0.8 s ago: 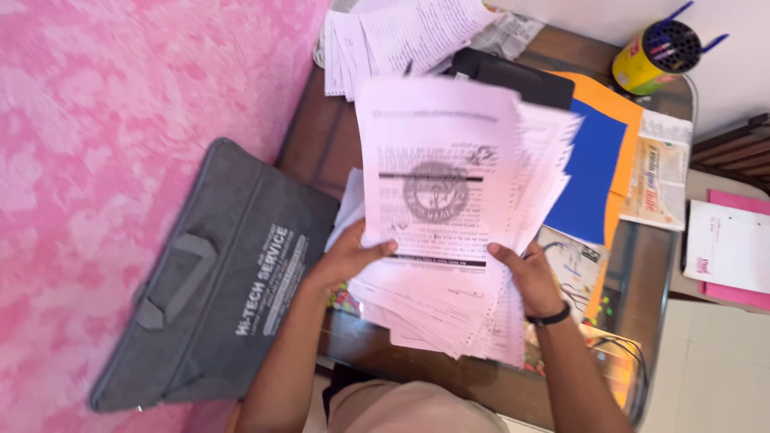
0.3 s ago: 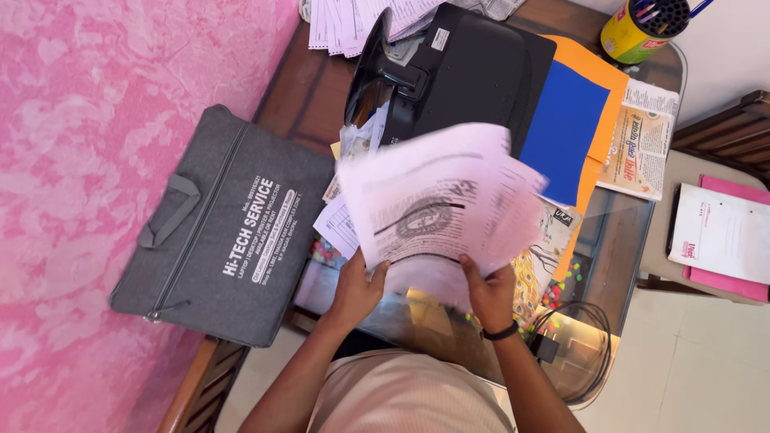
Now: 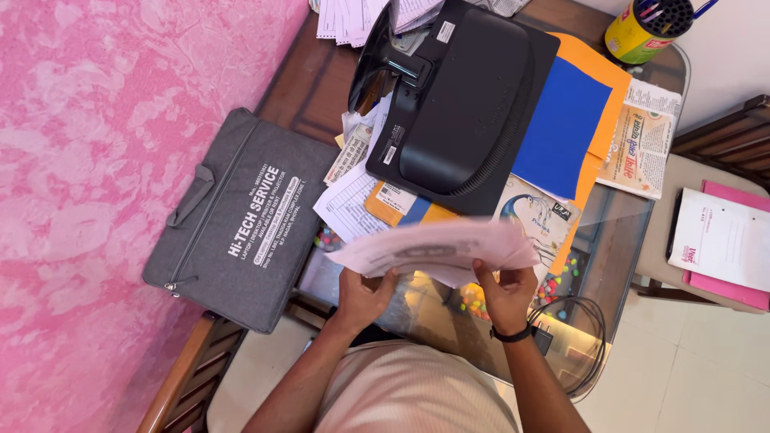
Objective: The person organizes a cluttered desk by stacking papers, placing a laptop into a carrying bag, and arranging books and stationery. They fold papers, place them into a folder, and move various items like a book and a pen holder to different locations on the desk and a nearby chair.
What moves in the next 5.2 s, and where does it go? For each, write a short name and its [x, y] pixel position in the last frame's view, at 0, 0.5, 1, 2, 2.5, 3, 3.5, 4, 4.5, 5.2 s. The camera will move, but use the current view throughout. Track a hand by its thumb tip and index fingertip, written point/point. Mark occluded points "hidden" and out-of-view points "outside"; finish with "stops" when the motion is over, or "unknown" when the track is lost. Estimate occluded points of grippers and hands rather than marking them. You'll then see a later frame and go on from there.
stack of printed papers with round seal: [433, 250] [446, 264] [463, 256] [530, 227] [530, 227] [530, 227] [530, 227] [530, 227] [530, 227] hidden
stack of lined notebook sheets: [357, 17] [357, 17] [357, 17] [357, 17] [357, 17] outside outside outside [507, 113] [506, 302]
left hand: [395, 268]/[384, 243] [400, 277]/[387, 253] [408, 278]/[400, 255] [448, 262]/[452, 246] [323, 70]/[324, 59] [344, 48]/[326, 34] outside/[342, 4] outside [438, 127]/[438, 104] [478, 303]/[465, 255]
right hand: [477, 263]/[492, 244] [480, 268]/[494, 248] [493, 277]/[497, 260] [529, 280]/[540, 272] [401, 56]/[406, 36] [416, 39]/[405, 18] [404, 22]/[401, 14] outside [546, 177]/[558, 152] [536, 321]/[543, 293]

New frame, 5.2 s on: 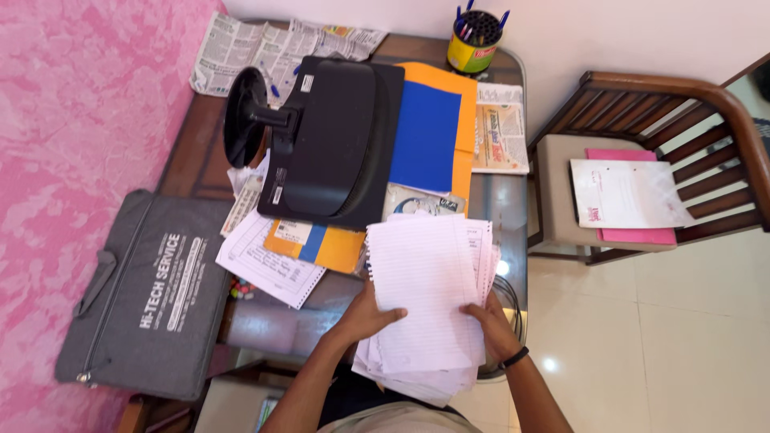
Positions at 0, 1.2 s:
stack of lined notebook sheets: [427, 301] [442, 278]
left hand: [401, 309]/[381, 268] [410, 301]/[401, 280]
right hand: [464, 311]/[466, 283] [481, 300]/[483, 285]

